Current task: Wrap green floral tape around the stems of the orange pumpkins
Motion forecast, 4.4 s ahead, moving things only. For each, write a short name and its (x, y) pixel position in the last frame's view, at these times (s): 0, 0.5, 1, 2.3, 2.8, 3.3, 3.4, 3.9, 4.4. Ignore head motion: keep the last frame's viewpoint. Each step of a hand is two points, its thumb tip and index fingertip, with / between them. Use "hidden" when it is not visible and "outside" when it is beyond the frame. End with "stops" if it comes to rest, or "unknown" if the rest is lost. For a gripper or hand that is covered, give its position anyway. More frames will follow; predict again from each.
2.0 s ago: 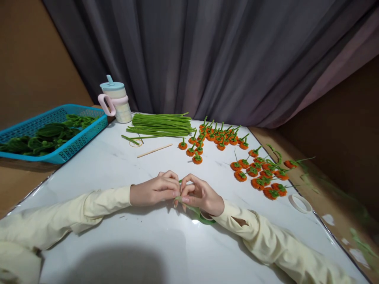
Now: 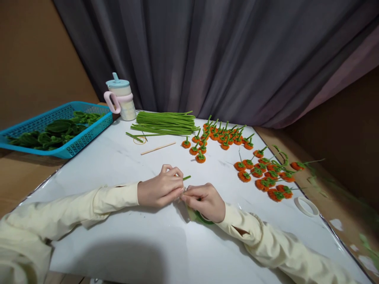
orange pipe-cleaner pumpkin with green stem: (185, 179) (185, 179) (173, 183) (185, 191) (177, 186) (176, 183) (176, 183) (176, 181) (163, 176)
green floral tape roll: (206, 217) (206, 217) (206, 217) (206, 217) (206, 217) (206, 217) (206, 217) (206, 217) (187, 206)
left hand: (182, 189)/(175, 197) (179, 166)/(176, 176) (179, 168)/(181, 177) (183, 197)/(189, 201) (165, 187)/(179, 194) (158, 169)/(166, 163) (163, 175)/(168, 168) (175, 187)/(183, 176) (165, 181)/(167, 177)
right hand: (181, 197)/(182, 206) (177, 200)/(171, 204) (182, 191)/(181, 182) outside outside outside outside (248, 252)/(235, 238) (175, 210)/(174, 199)

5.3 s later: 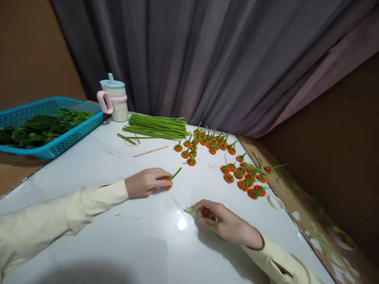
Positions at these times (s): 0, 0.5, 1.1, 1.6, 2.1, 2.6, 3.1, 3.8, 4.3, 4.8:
orange pipe-cleaner pumpkin with green stem: (169, 182) (170, 187) (174, 186) (173, 187) (175, 189) (174, 189) (173, 193) stops
green floral tape roll: (217, 231) (208, 225) (201, 214) (203, 214) (206, 212) (209, 206) stops
left hand: (164, 184)/(172, 186) (165, 189)/(170, 189) (169, 188)/(177, 184) (167, 188)/(176, 187) (166, 189)/(173, 190) (166, 190)/(175, 189) (166, 192)/(173, 192) (167, 192)/(176, 189) (168, 192)/(174, 188) (170, 193)/(176, 191)
right hand: (200, 220)/(192, 215) (179, 190)/(181, 196) (178, 179)/(181, 185) (178, 180)/(181, 185) (177, 183)/(178, 186) (178, 185)/(179, 186) (177, 185)/(178, 191) (179, 183)/(177, 190) (176, 187)/(176, 190) (176, 191)/(179, 190)

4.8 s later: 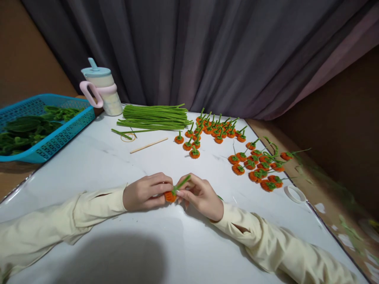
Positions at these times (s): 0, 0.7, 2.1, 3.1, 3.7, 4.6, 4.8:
green floral tape roll: (216, 203) hidden (209, 212) (216, 205) (216, 205) (217, 206) (217, 211)
left hand: (169, 195)/(176, 193) (168, 198)/(176, 194) (171, 191)/(172, 184) (169, 193)/(170, 192) (170, 195)/(170, 195) (164, 200)/(174, 199) (164, 199)/(175, 198)
right hand: (175, 193)/(179, 189) (175, 196)/(179, 192) (179, 186)/(182, 185) (177, 192)/(179, 193) (177, 194)/(179, 198) stops

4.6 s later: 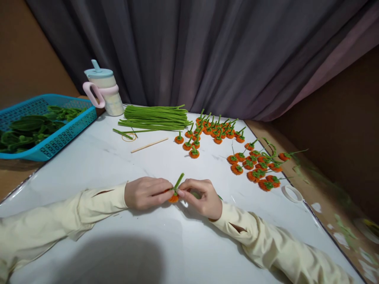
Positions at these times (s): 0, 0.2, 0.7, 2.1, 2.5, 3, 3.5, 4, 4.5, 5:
orange pipe-cleaner pumpkin with green stem: (174, 195) (174, 196) (177, 199) (178, 201) (178, 201) (180, 202) (179, 200) (190, 172) (193, 150) (194, 154)
green floral tape roll: (216, 203) (216, 208) (216, 221) (216, 219) (215, 219) (216, 217) (218, 212) (219, 206) (217, 183) (216, 187)
left hand: (164, 197)/(174, 197) (164, 196)/(175, 196) (168, 198)/(177, 198) (171, 203)/(177, 204) (172, 203)/(176, 205) (170, 204)/(184, 208) (165, 190)/(177, 193) (182, 170)/(192, 171) (187, 152)/(197, 149) (186, 154)/(199, 152)
right hand: (178, 191)/(178, 196) (176, 191)/(177, 195) (179, 194)/(178, 197) (183, 200)/(181, 200) (183, 199)/(181, 200) (183, 201)/(183, 200) (190, 210)/(185, 202) (194, 175)/(193, 180) (203, 148)/(200, 156) (199, 152)/(197, 160)

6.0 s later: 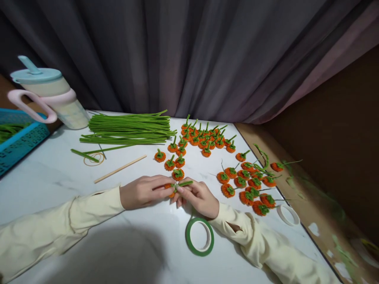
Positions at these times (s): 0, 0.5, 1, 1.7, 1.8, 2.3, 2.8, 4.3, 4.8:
orange pipe-cleaner pumpkin with green stem: (172, 190) (172, 190) (172, 192) (171, 194) (171, 195) (171, 199) stops
left hand: (164, 194)/(178, 192) (162, 193)/(175, 193) (164, 195)/(172, 194) (162, 197)/(173, 192) (163, 197)/(173, 192) (162, 198)/(174, 200) stops
right hand: (178, 188)/(176, 192) (178, 188)/(175, 194) (177, 189)/(176, 196) (177, 192)/(176, 197) (176, 193)/(175, 197) (178, 197)/(175, 194) (178, 198)/(175, 199) stops

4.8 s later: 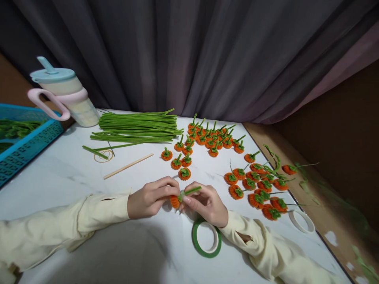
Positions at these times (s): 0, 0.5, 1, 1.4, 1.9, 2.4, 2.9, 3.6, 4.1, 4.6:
right hand: (184, 200)/(184, 199) (184, 196)/(182, 198) (185, 194)/(185, 197) (186, 191)/(185, 196) (184, 198)/(185, 193) (186, 200)/(188, 193) (186, 201)/(186, 196) (184, 199)/(184, 197) (183, 200)/(184, 195) (187, 198)/(184, 196)

